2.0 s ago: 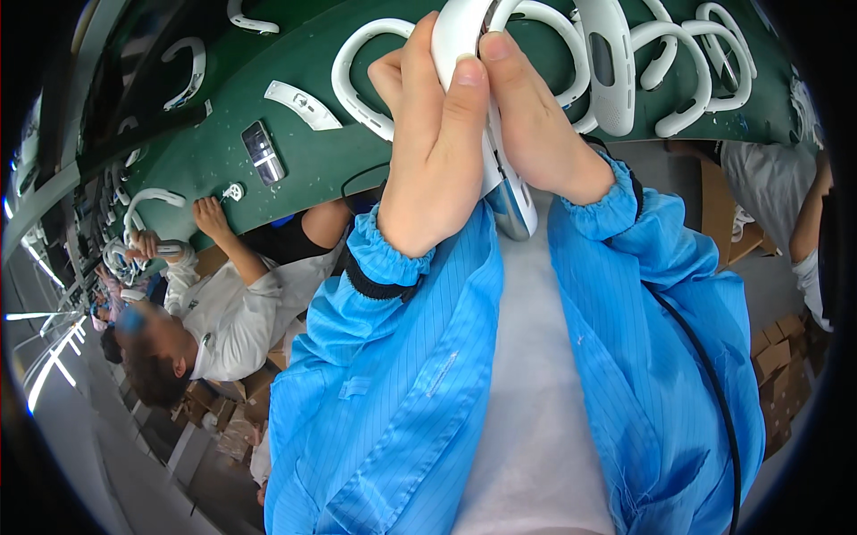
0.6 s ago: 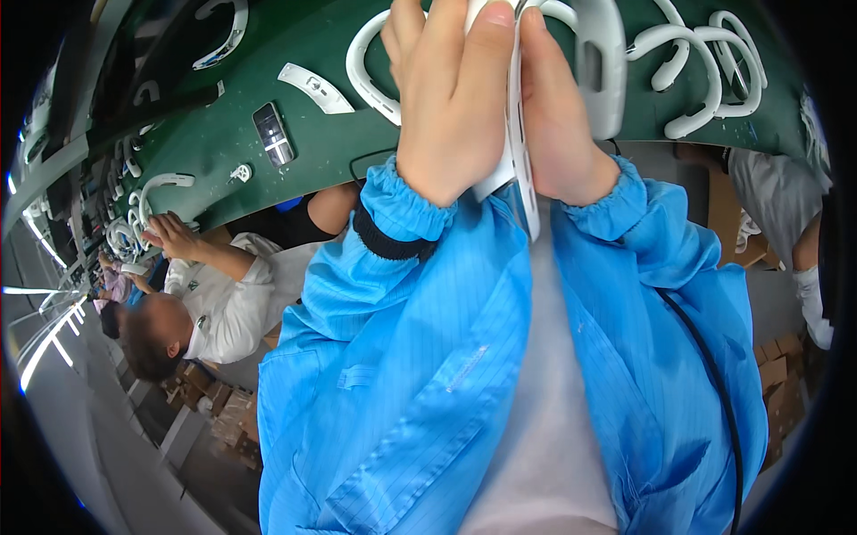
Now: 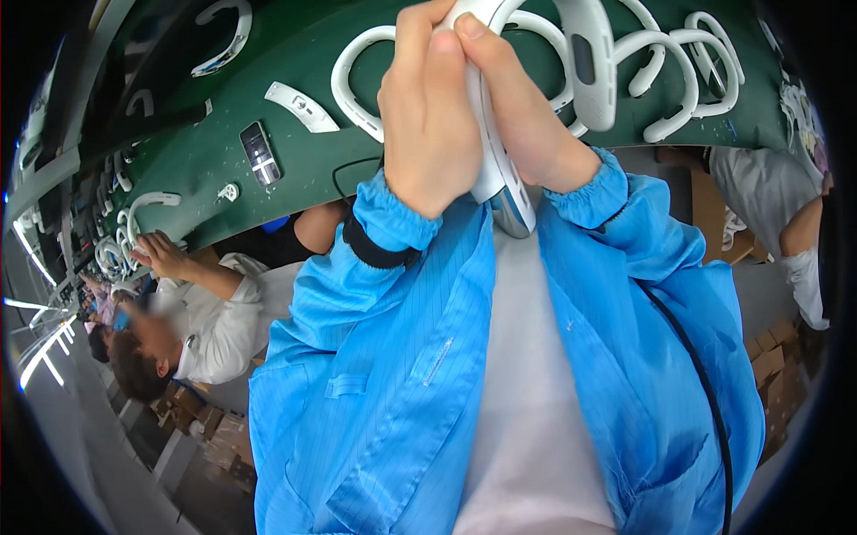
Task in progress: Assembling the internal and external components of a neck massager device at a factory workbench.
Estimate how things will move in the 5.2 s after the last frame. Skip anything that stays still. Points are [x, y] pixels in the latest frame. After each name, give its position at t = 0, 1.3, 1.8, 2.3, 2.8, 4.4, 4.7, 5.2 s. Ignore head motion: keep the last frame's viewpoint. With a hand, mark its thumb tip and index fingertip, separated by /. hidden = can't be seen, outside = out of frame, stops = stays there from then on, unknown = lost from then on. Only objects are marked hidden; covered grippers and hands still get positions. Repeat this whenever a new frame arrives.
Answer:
white neck massager: [489, 47] [486, 14] [464, 13] [455, 35] [469, 38] [523, 3] [552, 16] outside
left hand: [430, 29]/[461, 1] outside outside outside/[452, 20] [438, 18]/[454, 34] outside/[496, 46] [438, 13]/[528, 28] [529, 58]/[551, 123]
right hand: [468, 19]/[411, 54] outside outside outside/[417, 26] [504, 14]/[443, 36] [495, 47]/[455, 113] [595, 11]/[503, 24] outside/[576, 26]

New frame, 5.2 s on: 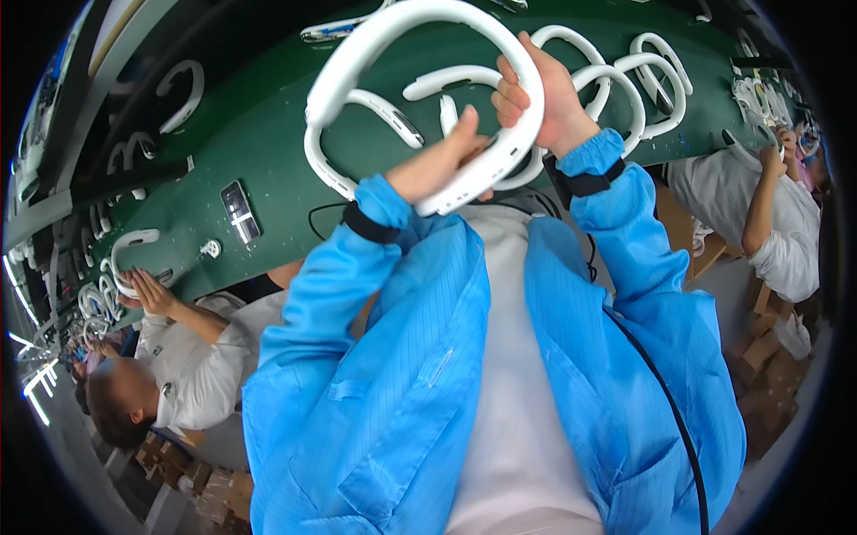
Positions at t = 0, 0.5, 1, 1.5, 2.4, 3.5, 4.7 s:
white neck massager: [462, 20] [490, 56] [554, 57] [549, 57] [521, 40] [676, 13] outside
white neck massager with exposed circuit board: [341, 24] [341, 24] [341, 24] [341, 24] [341, 24] [341, 24] [458, 65]
left hand: [476, 113]/[502, 168] [494, 123]/[505, 147] [523, 104]/[556, 130] [521, 122]/[536, 149] [517, 136]/[524, 143] [507, 16]/[499, 10] [472, 167]/[464, 151]
right hand: [523, 36]/[514, 78] [526, 40]/[498, 67] [565, 22]/[532, 34] [573, 45]/[526, 60] [557, 51]/[520, 79] [665, 44]/[657, 46] [569, 123]/[572, 109]

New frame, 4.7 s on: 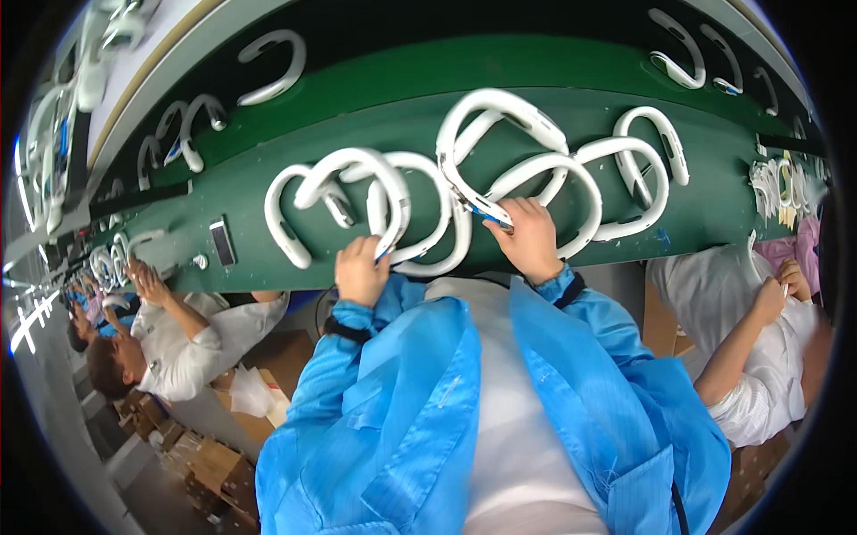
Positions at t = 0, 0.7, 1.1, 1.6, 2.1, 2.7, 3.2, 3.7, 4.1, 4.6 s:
white neck massager with exposed circuit board: [368, 167] [406, 174] [364, 190] [232, 222] [200, 237] [205, 236] [210, 234] [210, 230] [202, 224] [198, 230]
white neck massager with blue battery: [475, 114] [499, 154] stops
left hand: [386, 256]/[380, 241] [303, 213]/[305, 207] [312, 203]/[341, 204] [235, 232]/[295, 222] [222, 286]/[264, 226] [231, 292]/[264, 231] stops
right hand: [491, 225]/[501, 208] [442, 244]/[431, 220] [389, 242]/[377, 221] [279, 272]/[278, 259] [253, 279]/[264, 266] [259, 280]/[265, 264] [261, 277]/[267, 260] [260, 273]/[267, 257] [260, 274]/[265, 257] [256, 277]/[261, 260]

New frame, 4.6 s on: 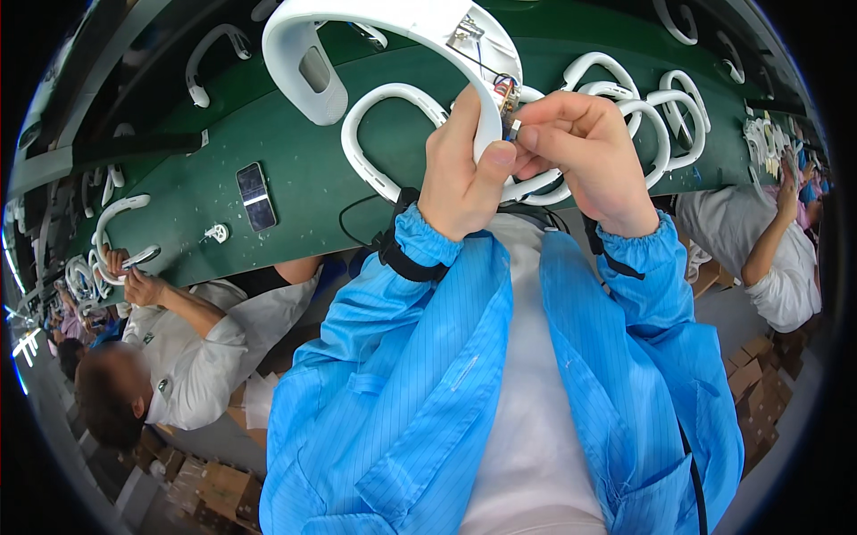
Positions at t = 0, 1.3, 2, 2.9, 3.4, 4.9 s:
white neck massager with exposed circuit board: [455, 37] [453, 26] [420, 28] [332, 133] [326, 139] [339, 172]
white neck massager with blue battery: [257, 22] [257, 22] [257, 22] [257, 22] outside [501, 112]
white neck massager with blue battery: [212, 45] [212, 45] [212, 45] [212, 45] [212, 45] [572, 29]
left hand: [512, 145]/[497, 83] [522, 142]/[490, 60] [536, 143]/[485, 69] [381, 172]/[388, 143] [365, 170]/[383, 161] [346, 203]/[397, 183]
right hand: [528, 132]/[509, 119] [542, 119]/[524, 113] [546, 123]/[541, 113] [510, 78]/[504, 74] [478, 13]/[486, 7] [555, 135]/[564, 105]

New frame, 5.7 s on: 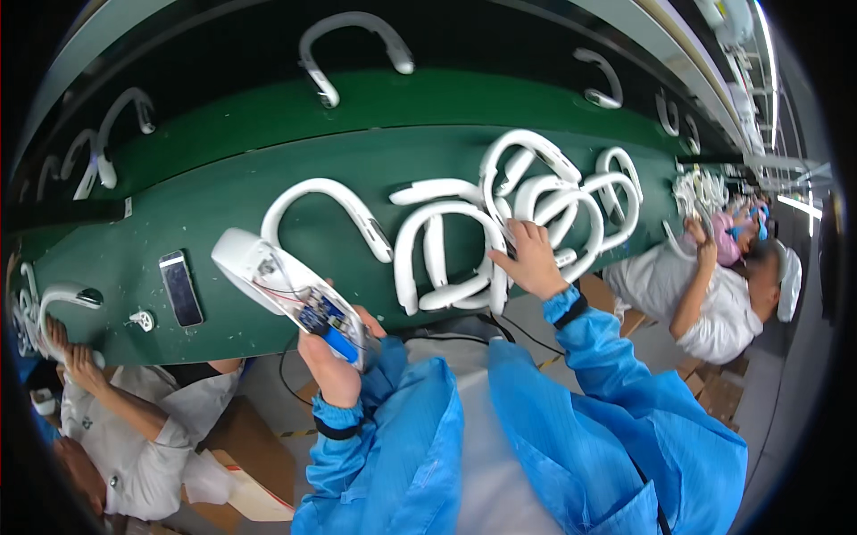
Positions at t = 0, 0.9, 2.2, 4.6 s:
white neck massager with exposed circuit board: [284, 288] [527, 250] [563, 278] hidden
white neck massager: [351, 24] [351, 24] [238, 235] hidden
left hand: [301, 335]/[330, 281] [329, 127]/[311, 124] [267, 287]/[251, 284] [390, 403]/[395, 422]
right hand: [497, 250]/[512, 220] [564, 272]/[514, 267] [604, 300]/[558, 280] unknown

